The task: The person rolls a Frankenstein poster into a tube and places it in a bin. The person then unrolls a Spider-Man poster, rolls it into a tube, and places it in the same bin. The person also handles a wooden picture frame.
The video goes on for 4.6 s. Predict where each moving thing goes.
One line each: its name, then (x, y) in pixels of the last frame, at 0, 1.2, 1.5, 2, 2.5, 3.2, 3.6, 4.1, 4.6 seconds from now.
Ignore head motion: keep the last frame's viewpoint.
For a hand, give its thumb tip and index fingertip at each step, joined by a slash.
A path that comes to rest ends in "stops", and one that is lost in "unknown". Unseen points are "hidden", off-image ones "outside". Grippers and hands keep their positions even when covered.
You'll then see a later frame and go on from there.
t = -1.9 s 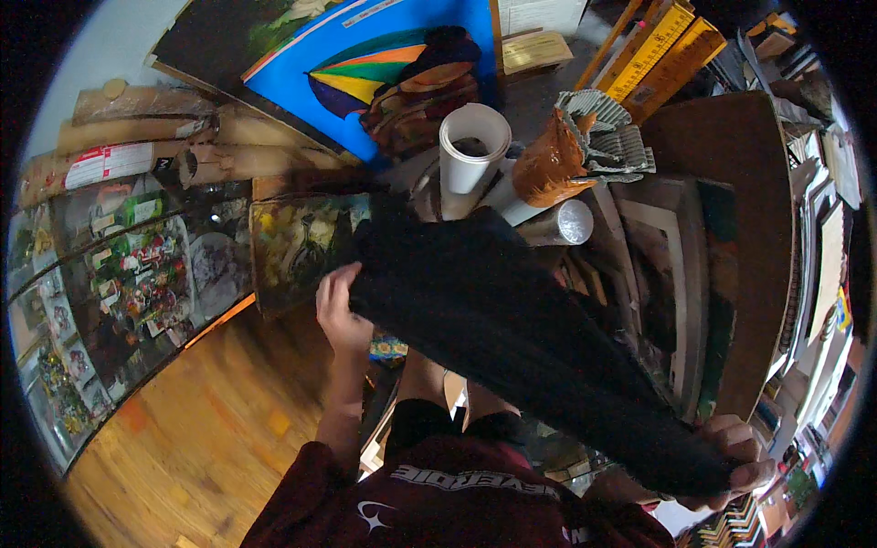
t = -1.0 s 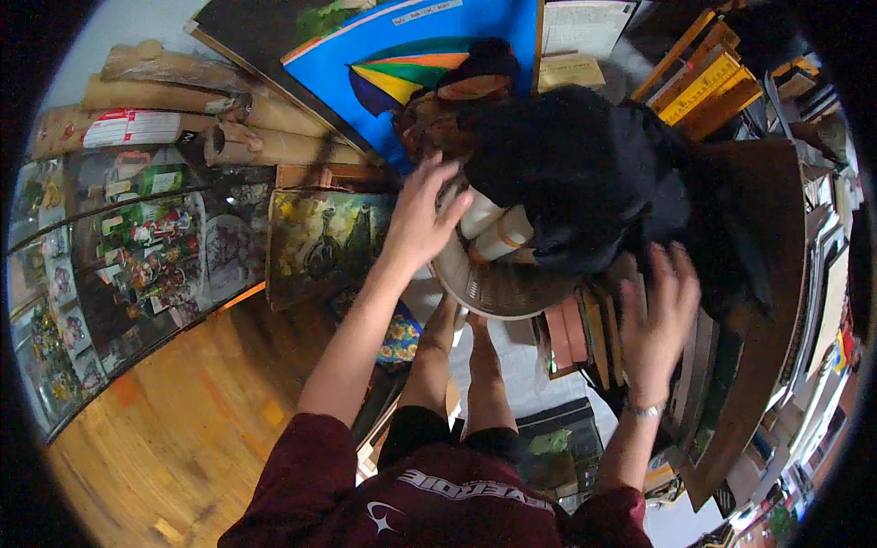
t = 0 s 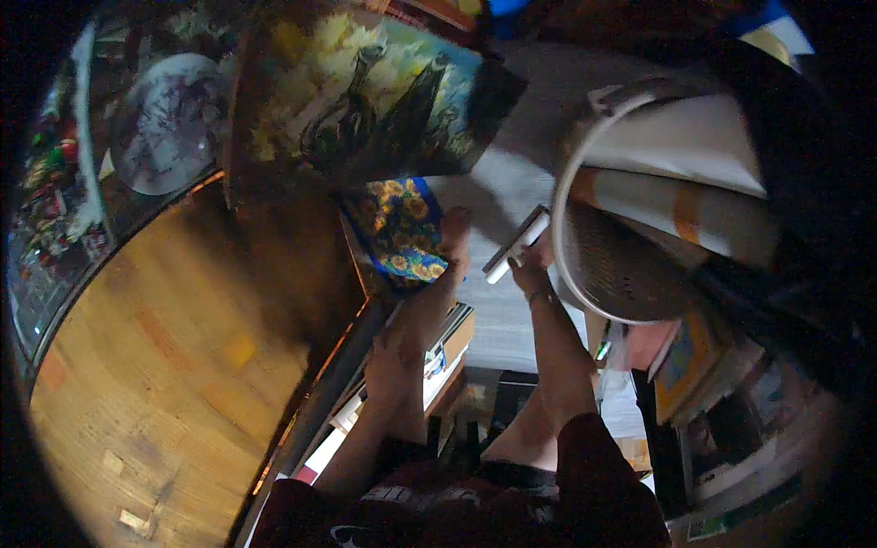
Spider-Man poster with white back: (517, 245) outside outside outside outside outside (663, 547) stops
left hand: (417, 358)/(394, 330) outside/(490, 539) unknown
right hand: (511, 261)/(523, 246) outside outside outside outside outside outside (643, 541)/(637, 540) (625, 546)/(621, 545)

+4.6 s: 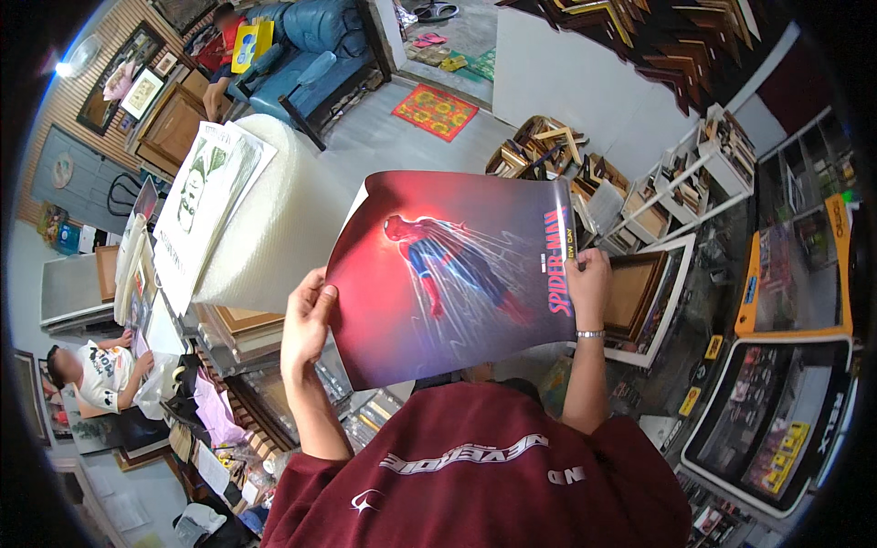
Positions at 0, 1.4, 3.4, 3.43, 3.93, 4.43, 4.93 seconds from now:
Spider-Man poster with white back: (455, 277) (419, 25) (301, 24) (299, 24) (258, 45) (212, 78) (188, 99)
thin rubber band: hidden hidden (320, 7) (316, 8) (264, 39) hidden hidden
left hand: (336, 286)/(344, 269) (338, 45)/(342, 46) (300, 18)/(307, 26) (298, 17)/(306, 25) (259, 37)/(264, 46) (208, 73)/(221, 75) (186, 93)/(193, 97)
right hand: (571, 258)/(580, 260) (509, 20)/(516, 29) (324, 4)/(321, 5) (320, 5)/(317, 6) (264, 37)/(261, 40) (222, 74)/(221, 77) (195, 97)/(193, 99)

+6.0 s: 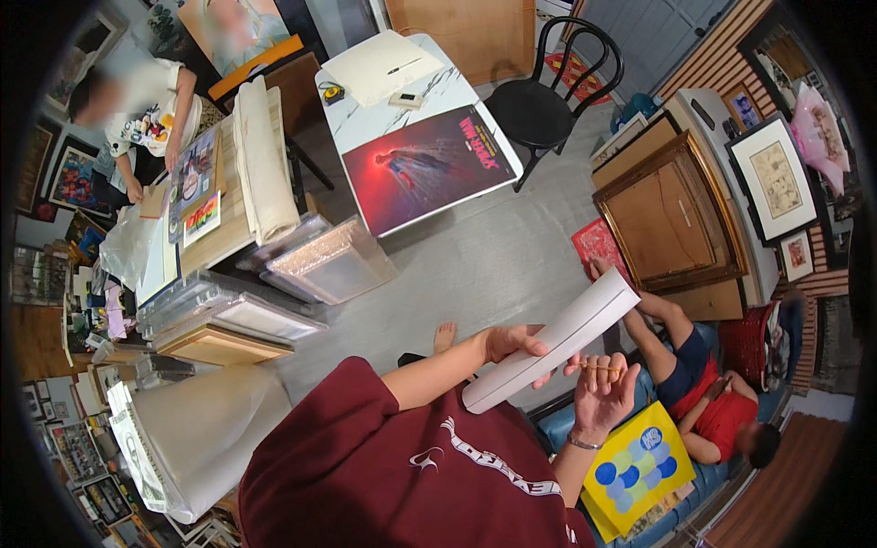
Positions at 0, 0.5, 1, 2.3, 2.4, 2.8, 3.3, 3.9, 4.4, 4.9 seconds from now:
Spider-Man poster with white back: (555, 342) (563, 190) (563, 141) (494, 141) (495, 141) (483, 154) (495, 169) (499, 173) (491, 168) (487, 159)
left hand: (543, 353)/(574, 362) (571, 183)/(578, 185) (565, 129)/(571, 136) (471, 146)/(464, 157) (473, 146)/(466, 157) (459, 151)/(461, 160) (478, 169)/(473, 171) (482, 175)/(476, 179) (473, 163)/(470, 169) (493, 140)/(474, 158)
right hand: (638, 362)/(616, 380) (658, 226)/(651, 215) (620, 136)/(615, 136) (525, 111)/(510, 132) (525, 110)/(507, 131) (522, 128)/(497, 133) (528, 138)/(504, 137) (531, 139)/(511, 143) (526, 137)/(506, 137) (464, 101)/(454, 104)

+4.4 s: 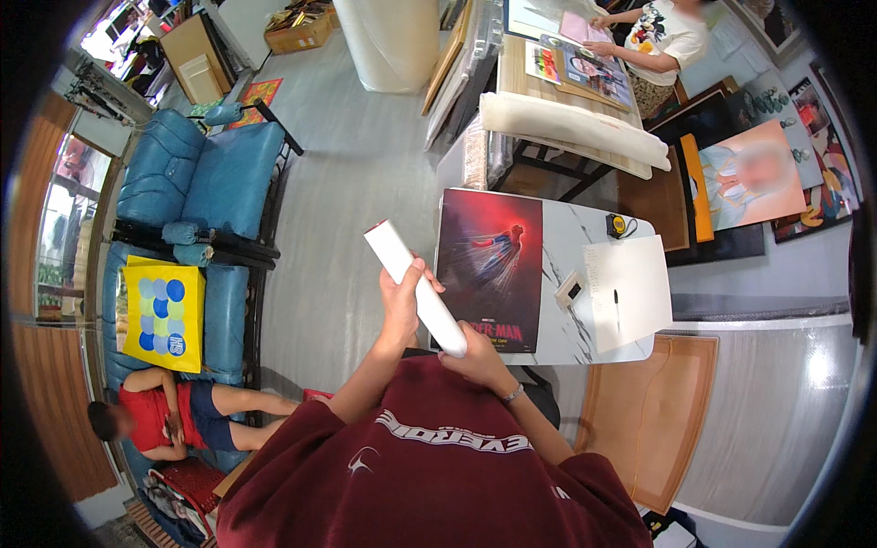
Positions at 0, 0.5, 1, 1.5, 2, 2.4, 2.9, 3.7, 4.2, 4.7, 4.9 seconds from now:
Spider-Man poster with white back: (417, 289) (419, 280) (440, 336) (446, 352) (445, 338) (318, 271) (217, 267) (249, 107) (281, 51) (331, 16) (309, 2)
thin rubber band: hidden hidden (498, 322) (506, 335) (471, 316) (314, 251) (200, 250) (253, 104) (284, 53) (332, 21) (313, 5)
left hand: (419, 262)/(420, 261) (434, 297)/(429, 272) (437, 357)/(444, 334) (444, 374)/(444, 350) (451, 363)/(449, 338) (332, 277)/(336, 244) (170, 225)/(184, 206) (244, 94)/(252, 90) (272, 32)/(281, 31) outside outside
right hand: (441, 355)/(454, 338) (510, 311)/(512, 299) (492, 346)/(503, 308) (500, 359)/(502, 324) (465, 339)/(485, 283) (351, 315)/(372, 259) (260, 330)/(270, 307) (265, 155)/(278, 138) (291, 81)/(301, 73) (318, 31)/(330, 33) (311, 22)/(322, 22)

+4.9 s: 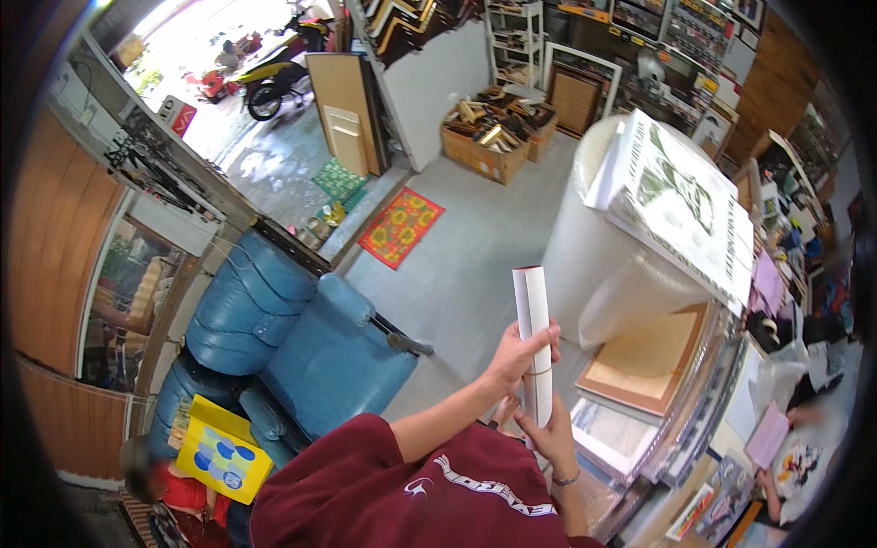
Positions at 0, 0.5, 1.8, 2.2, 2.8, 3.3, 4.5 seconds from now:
Spider-Man poster with white back: (534, 345) (461, 236) (563, 84) (610, 80) (678, 99) (714, 103) (755, 133)
thin rubber band: (537, 371) (477, 251) (563, 87) (614, 90) (678, 100) (714, 104) (754, 129)
left hand: (551, 325)/(549, 318) (469, 230)/(482, 239) (561, 81)/(570, 94) (614, 82)/(617, 89) (672, 95)/(678, 109) (709, 100)/(713, 112) (742, 126)/(742, 132)
right hand: (516, 416)/(532, 404) (479, 285)/(487, 270) (550, 91)/(555, 102) (593, 80)/(597, 90) (669, 95)/(667, 98) (706, 96)/(702, 97) (766, 130)/(771, 134)

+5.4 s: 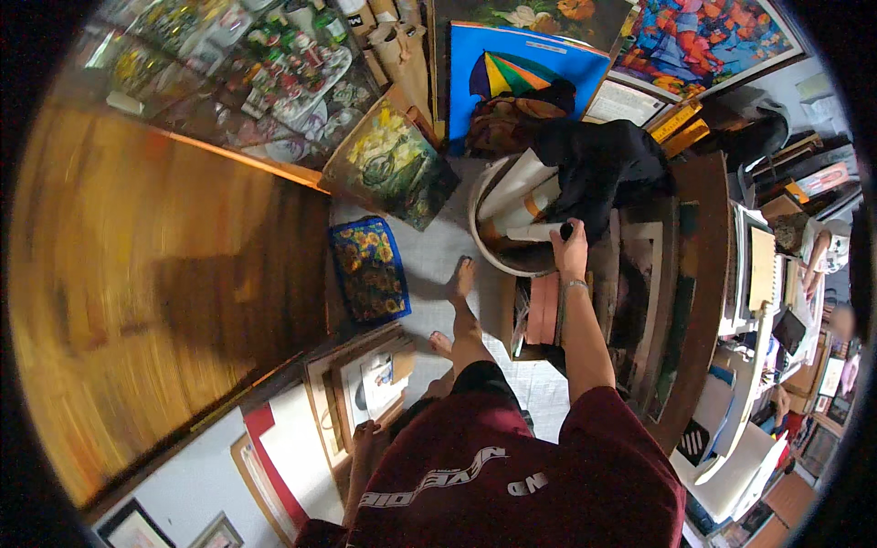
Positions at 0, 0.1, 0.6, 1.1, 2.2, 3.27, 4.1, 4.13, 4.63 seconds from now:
Spider-Man poster with white back: (539, 233) (541, 239) (534, 256) hidden hidden hidden hidden hidden hidden
left hand: (373, 423)/(372, 422) (366, 418)/(364, 416) (353, 376)/(355, 382) (340, 363)/(340, 369) (493, 359)/(488, 352) (607, 470)/(607, 460) (635, 482)/(634, 475) (638, 485)/(636, 478) (652, 501)/(652, 496)
right hand: (552, 231)/(570, 220) (553, 238)/(569, 230) (548, 257)/(565, 257) (532, 272)/(541, 270) (506, 457)/(503, 455) outside outside outside outside

